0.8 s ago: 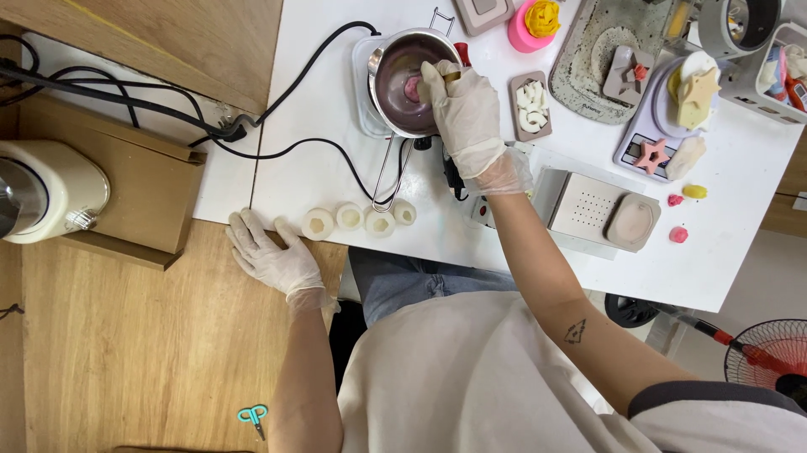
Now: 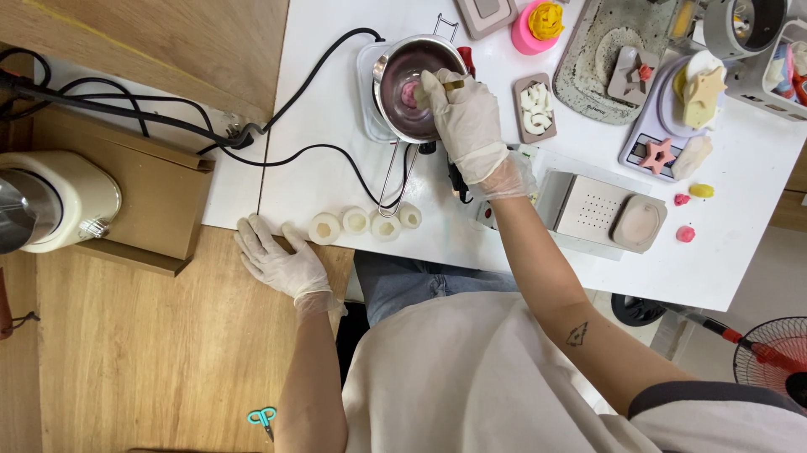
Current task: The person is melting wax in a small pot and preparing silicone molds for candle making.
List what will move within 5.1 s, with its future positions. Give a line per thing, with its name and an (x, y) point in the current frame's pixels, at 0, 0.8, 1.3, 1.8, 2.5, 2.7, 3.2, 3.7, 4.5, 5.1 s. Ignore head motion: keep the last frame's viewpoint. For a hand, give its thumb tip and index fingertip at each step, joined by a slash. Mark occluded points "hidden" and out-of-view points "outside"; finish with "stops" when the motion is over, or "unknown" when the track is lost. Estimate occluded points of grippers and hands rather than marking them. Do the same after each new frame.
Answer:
thin gold stirring spoon: (449, 86) (451, 83) (453, 83) (458, 85) (466, 100) (464, 96) (456, 96) (457, 101) (461, 82) (461, 78)
right hand: (426, 75)/(431, 95) (432, 73)/(436, 77) (441, 66)/(438, 85) (442, 69)/(442, 85) (463, 83)/(456, 96) (459, 85)/(456, 96) (450, 81)/(447, 95) (440, 88)/(443, 100) (444, 70)/(441, 85) (451, 62)/(447, 84)

